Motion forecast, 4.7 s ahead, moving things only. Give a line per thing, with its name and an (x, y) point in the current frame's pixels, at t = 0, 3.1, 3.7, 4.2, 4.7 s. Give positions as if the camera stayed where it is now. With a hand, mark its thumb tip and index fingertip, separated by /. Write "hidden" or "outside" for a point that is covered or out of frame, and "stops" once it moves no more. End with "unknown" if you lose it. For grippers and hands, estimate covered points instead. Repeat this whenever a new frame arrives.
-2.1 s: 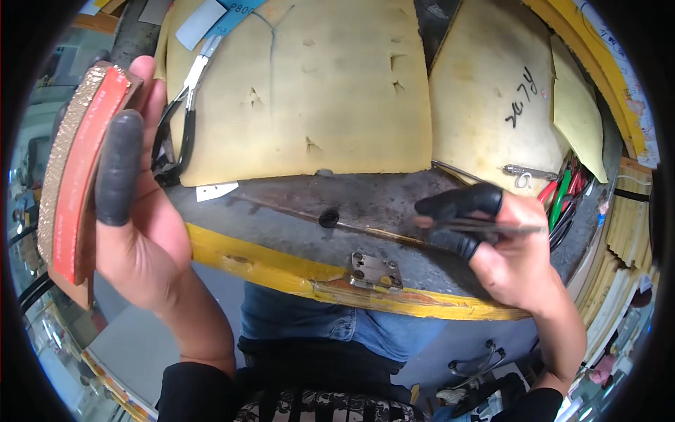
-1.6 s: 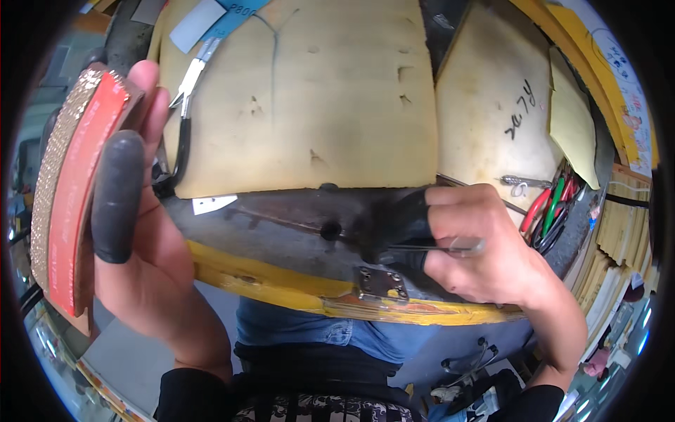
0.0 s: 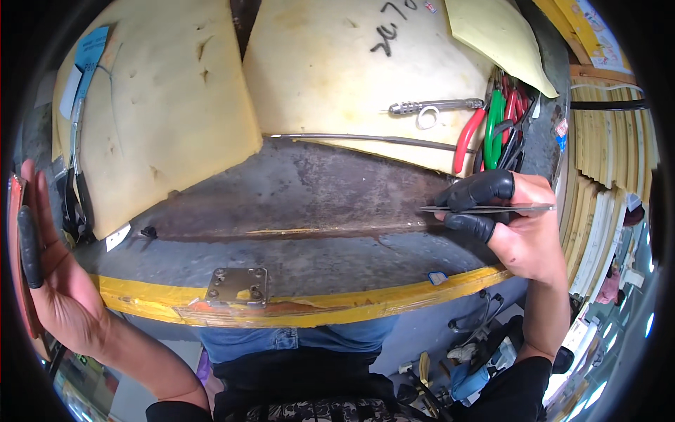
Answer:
wooden block with gold studs and red tape: hidden hidden (43, 237) (50, 229) (70, 225)
metal tweezers: (488, 209) (572, 223) (644, 231) hidden hidden
right hand: (459, 224)/(457, 207) (554, 226)/(566, 206) (621, 216)/(647, 201) unknown

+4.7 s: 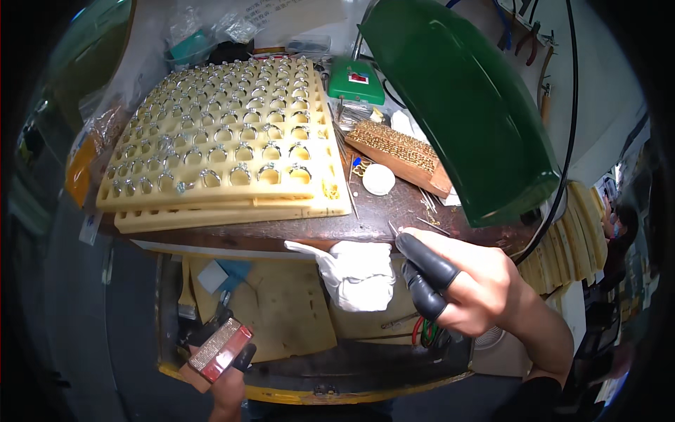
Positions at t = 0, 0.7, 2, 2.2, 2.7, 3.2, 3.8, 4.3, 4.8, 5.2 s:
wooden block with gold studs and red tape: (216, 353) (218, 353) (274, 353) (284, 360) (294, 354) (293, 344) (295, 345) stops
metal tweezers: (420, 269) (458, 231) (426, 345) (409, 349) (436, 341) (432, 331) (427, 338) (416, 351) stops
left hand: (245, 353)/(211, 331) (244, 357)/(194, 324) (304, 364)/(300, 325) (317, 373)/(300, 329) (341, 372)/(308, 320) (336, 369)/(305, 313) (333, 373)/(304, 314) (329, 364)/(302, 311) (318, 365)/(331, 326) (332, 363)/(334, 320)
right hand: (427, 284)/(420, 260) (437, 247)/(440, 225) (393, 357)/(401, 332) (371, 360)/(375, 345) (389, 350)/(404, 334) (385, 341)/(398, 326) (377, 345)/(394, 326) (361, 354)/(372, 339) stops

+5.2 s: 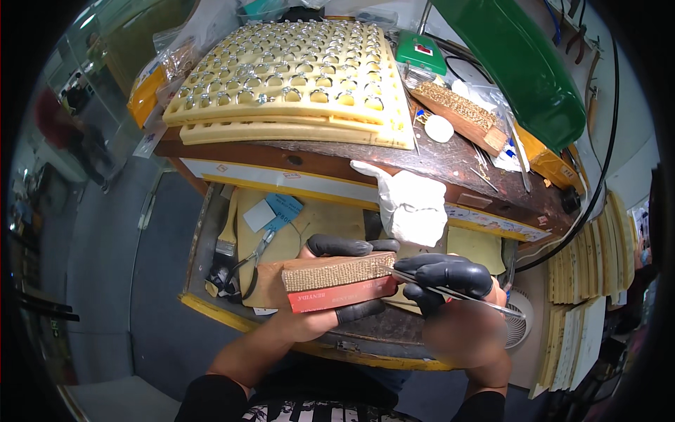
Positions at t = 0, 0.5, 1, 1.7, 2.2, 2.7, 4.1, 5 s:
wooden block with gold studs and red tape: (336, 284) (336, 284) (336, 284) (337, 284) (336, 285) (265, 279) (203, 285) (183, 285)
metal tweezers: (456, 294) (445, 292) (451, 291) (455, 293) (480, 287) hidden (401, 292) (342, 273)
left hand: (367, 305)/(378, 260) (367, 307)/(377, 262) (365, 305)/(377, 259) (356, 300)/(372, 264) (359, 292)/(369, 256) (302, 303)/(286, 246) (221, 284)/(204, 254) (200, 277)/(187, 251)
right hand: (402, 289)/(414, 272) (403, 289)/(412, 272) (404, 288)/(416, 268) (402, 289)/(415, 272) (440, 296)/(463, 271) (446, 298)/(439, 301) (400, 300)/(401, 288) (339, 277)/(346, 273)

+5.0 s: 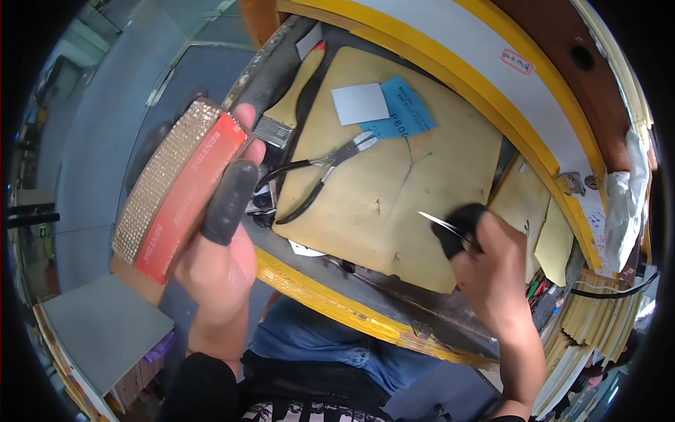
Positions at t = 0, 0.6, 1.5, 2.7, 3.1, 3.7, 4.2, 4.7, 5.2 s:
wooden block with gold studs and red tape: (177, 195) (179, 188) (189, 181) (182, 177) (185, 172) (185, 172) (186, 165) (184, 177) (397, 253)
metal tweezers: (454, 230) (457, 207) (459, 171) (347, 226) (375, 205) (340, 230) (342, 233) (406, 230) (570, 337)
black-handled pliers: (322, 169) (393, 111) (383, 124) stops
yellow foam pad with small tears: (390, 174) (390, 174) (399, 140) (396, 135) stops
left hand: (221, 180)/(203, 119) (207, 192)/(215, 118) (227, 192)/(241, 118) (234, 184)/(241, 113) (214, 193)/(206, 113) (220, 183)/(239, 122) (218, 188)/(215, 103) (224, 186)/(236, 118) (442, 301)/(453, 193)
right hand: (448, 233)/(459, 232) (457, 163)/(456, 151) (450, 178)/(458, 164) (320, 232)/(321, 214) (349, 212)/(364, 198) (316, 235)/(321, 219) (319, 238)/(318, 222) (391, 243)/(401, 221) (549, 329)/(572, 336)

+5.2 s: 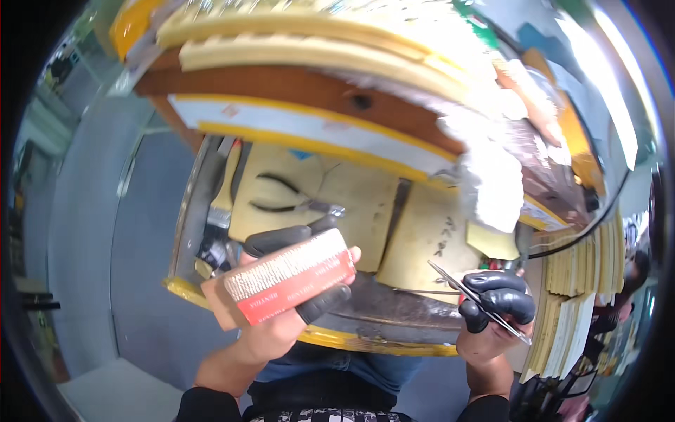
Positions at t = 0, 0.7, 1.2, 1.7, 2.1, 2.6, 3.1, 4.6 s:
wooden block with gold studs and red tape: (285, 279) (403, 231) (392, 236) (392, 236) (392, 236) (386, 238) (395, 234) (394, 236)
metal tweezers: (480, 303) (542, 224) (532, 210) (549, 203) (547, 202) (527, 213) (557, 202) (557, 197)
left hand: (336, 303)/(306, 236) (450, 272)/(423, 181) (442, 265)/(449, 214) (440, 286)/(410, 189) (441, 285)/(408, 185) (431, 289)/(419, 189) (441, 283)/(414, 181) (440, 284)/(415, 186)
right hand: (454, 302)/(481, 301) (530, 234)/(542, 211) (532, 242)/(539, 218) (527, 207)/(534, 188) (524, 205)/(539, 184) (525, 235)/(534, 218) (533, 203)/(543, 185) (535, 202)/(544, 184)

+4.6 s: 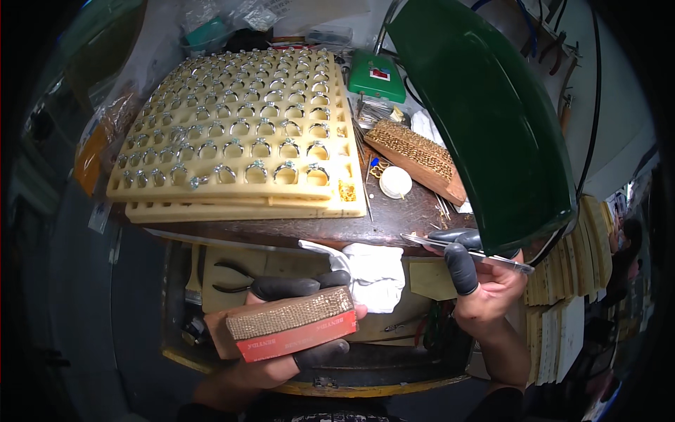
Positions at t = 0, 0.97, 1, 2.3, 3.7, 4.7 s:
metal tweezers: (469, 252) (422, 316) (419, 317) (420, 319) (421, 316) (367, 338)
right hand: (443, 264)/(453, 243) (385, 321)/(395, 303) (383, 321)/(392, 304) (378, 323)/(387, 306) (376, 322)/(388, 303) (371, 355)/(357, 340)

